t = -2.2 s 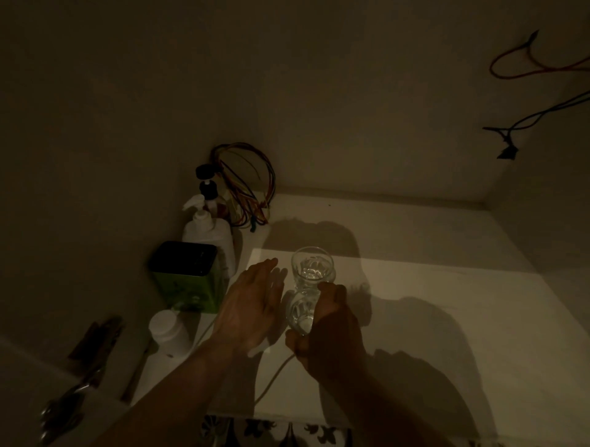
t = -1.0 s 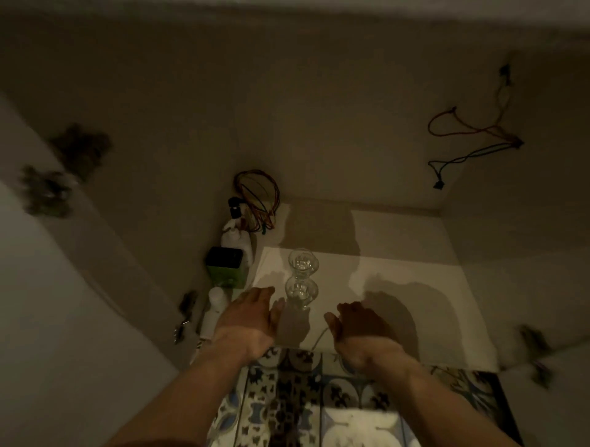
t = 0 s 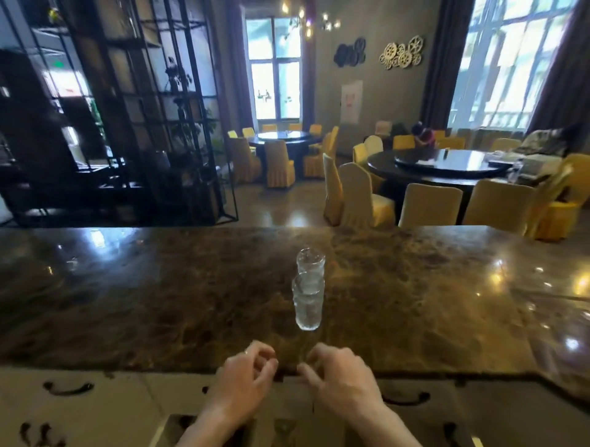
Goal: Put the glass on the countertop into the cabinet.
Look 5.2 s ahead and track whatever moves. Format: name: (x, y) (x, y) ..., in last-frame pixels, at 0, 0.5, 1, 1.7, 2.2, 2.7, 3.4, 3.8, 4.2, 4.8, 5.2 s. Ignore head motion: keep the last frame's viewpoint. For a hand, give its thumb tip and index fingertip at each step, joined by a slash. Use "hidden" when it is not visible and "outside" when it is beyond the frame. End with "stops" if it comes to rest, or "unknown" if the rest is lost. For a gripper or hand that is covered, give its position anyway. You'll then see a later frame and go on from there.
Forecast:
tall textured glass: (308, 304) (310, 299) (287, 306) (247, 301) (244, 320) (278, 373) outside outside outside (309, 435) (309, 422)
tall textured glass: (311, 265) (311, 265) (311, 265) (305, 271) (297, 297) (339, 383) outside outside outside outside outside
left hand: (277, 361)/(275, 357) (329, 305)/(293, 264) (304, 309)/(283, 278) (266, 313)/(245, 276) (260, 334)/(243, 292) (297, 395)/(275, 339) outside/(314, 442) outside outside (315, 446)/(305, 422) (316, 429)/(305, 406)
right hand: (297, 363)/(310, 364) (331, 270)/(334, 270) (313, 270)/(329, 250) (291, 276)/(313, 250) (280, 303)/(308, 268) (317, 395)/(346, 345) outside/(377, 444) outside outside outside outside

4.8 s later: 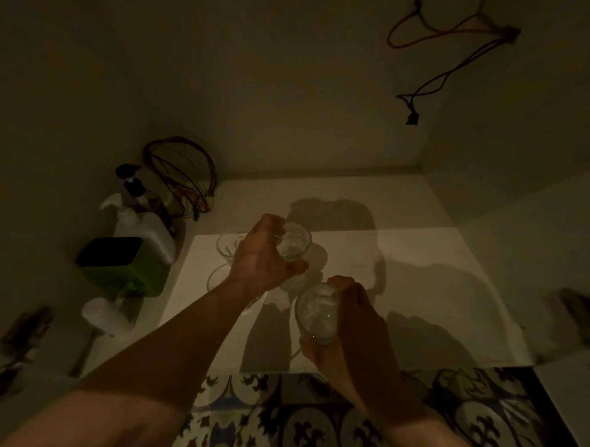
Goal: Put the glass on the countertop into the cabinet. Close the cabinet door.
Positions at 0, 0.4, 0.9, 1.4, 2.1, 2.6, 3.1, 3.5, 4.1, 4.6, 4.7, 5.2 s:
tall textured glass: (293, 245) (295, 230) stops
tall textured glass: (319, 313) (319, 298) (307, 293) (281, 277) (283, 272) (282, 271) (290, 275) stops
left hand: (308, 266)/(284, 223) (310, 243)/(284, 208) (308, 246)/(285, 209) (264, 214)/(249, 192) (253, 232)/(244, 211) (251, 235)/(243, 214) (237, 250)/(227, 224) (197, 312)/(189, 259) unknown
right hand: (300, 339)/(328, 281) (300, 322)/(329, 267) (291, 314)/(314, 262) (263, 300)/(287, 249) (265, 291)/(292, 244) (260, 288)/(294, 237) (282, 276)/(312, 252) (278, 336)/(318, 288) unknown

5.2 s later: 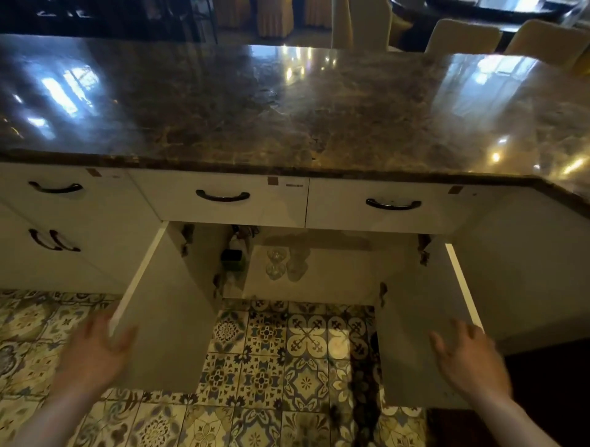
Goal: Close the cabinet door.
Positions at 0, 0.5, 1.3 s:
white cabinet door: (166, 313) (156, 314) (241, 275)
white cabinet door: (429, 327) (427, 328) (370, 291)
left hand: (137, 324)/(111, 312) (136, 354)/(99, 363) (290, 308)/(268, 283)
right hand: (430, 330)/(453, 322) (446, 353)/(491, 356) (325, 303)/(335, 293)

